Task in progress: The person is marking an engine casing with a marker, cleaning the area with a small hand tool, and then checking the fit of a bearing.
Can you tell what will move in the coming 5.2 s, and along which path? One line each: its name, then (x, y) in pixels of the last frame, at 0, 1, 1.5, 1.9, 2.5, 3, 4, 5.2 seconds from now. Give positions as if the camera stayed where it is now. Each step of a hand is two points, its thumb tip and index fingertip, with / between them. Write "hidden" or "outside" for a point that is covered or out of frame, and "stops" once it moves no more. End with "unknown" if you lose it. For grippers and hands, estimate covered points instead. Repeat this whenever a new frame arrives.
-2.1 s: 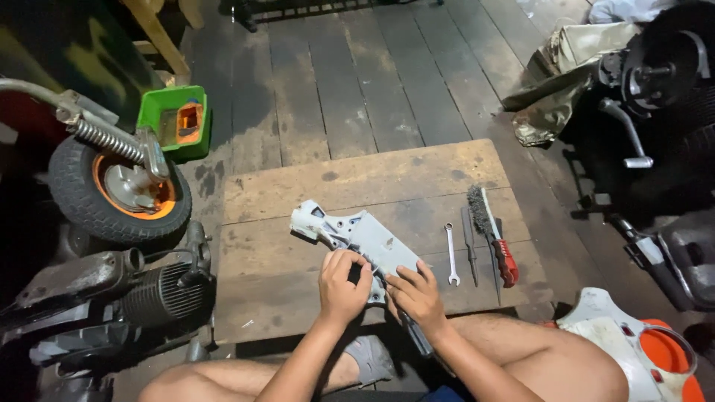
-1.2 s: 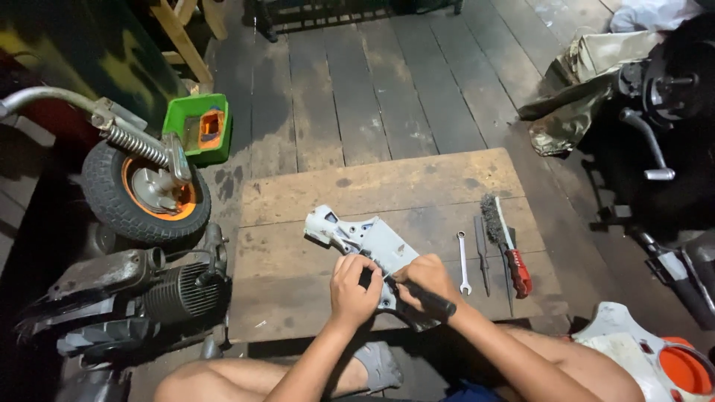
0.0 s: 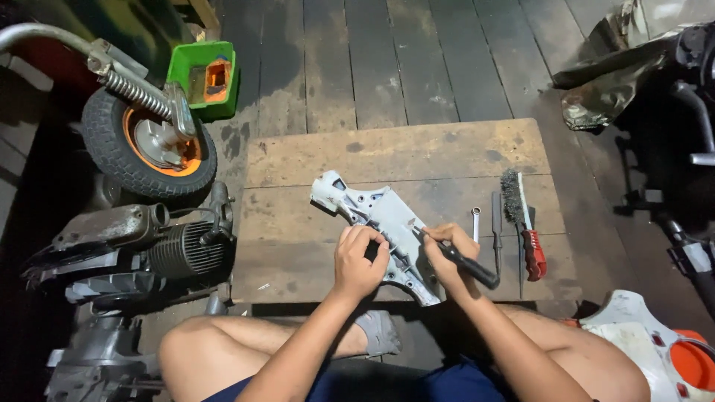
black-handled hand tool: (461, 260) (444, 254) (379, 180) (363, 168) (359, 172) (357, 175) (362, 170) (355, 179)
left hand: (387, 241)/(383, 246) (385, 238)/(382, 243) (385, 240)/(380, 244) (371, 237)/(367, 235) (343, 216)/(318, 178) (341, 215)/(318, 179) (341, 215)/(316, 177) (341, 224)/(315, 189)
right hand: (428, 235)/(429, 241) (411, 232)/(418, 237) (352, 189)/(354, 183) (345, 179)/(350, 174) (348, 179)/(349, 177) (344, 182)/(344, 180) (344, 180)/(347, 175) (337, 196)/(339, 188)

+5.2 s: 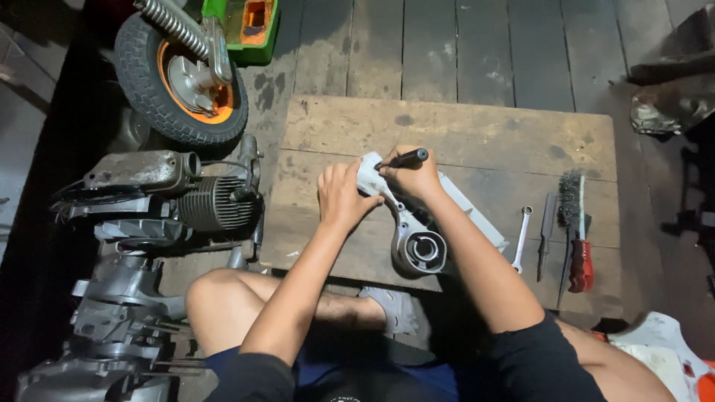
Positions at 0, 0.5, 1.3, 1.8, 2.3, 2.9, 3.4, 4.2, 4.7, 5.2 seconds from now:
white metal casing: (425, 214) (428, 238) stops
black-handled hand tool: (403, 160) (398, 192) (395, 210) (397, 207) (392, 206) (392, 197) (393, 191) stops
left hand: (379, 203)/(359, 162) (372, 231)/(349, 205) stops
right hand: (381, 174)/(385, 166) (377, 211)/(378, 199) (381, 210)/(387, 204) (382, 212)/(386, 207) (377, 211)/(384, 204) (376, 206)/(383, 201) stops

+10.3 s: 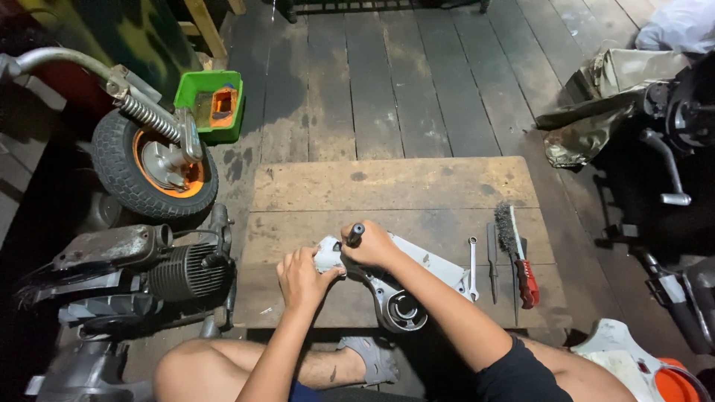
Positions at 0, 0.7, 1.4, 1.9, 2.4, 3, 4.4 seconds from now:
black-handled hand tool: (353, 237) (354, 236) (354, 236) (355, 240) (355, 239) (353, 247) (348, 260)

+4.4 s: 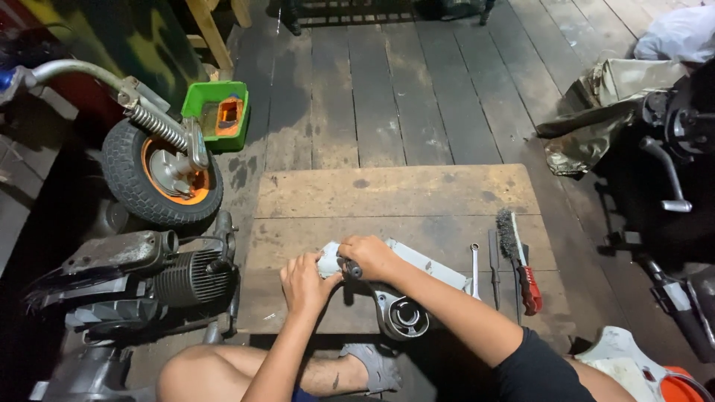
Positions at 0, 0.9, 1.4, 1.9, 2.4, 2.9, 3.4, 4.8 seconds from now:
black-handled hand tool: (350, 267) (350, 262) (351, 257) (350, 257) (353, 253) (352, 253) (353, 255) (356, 250)

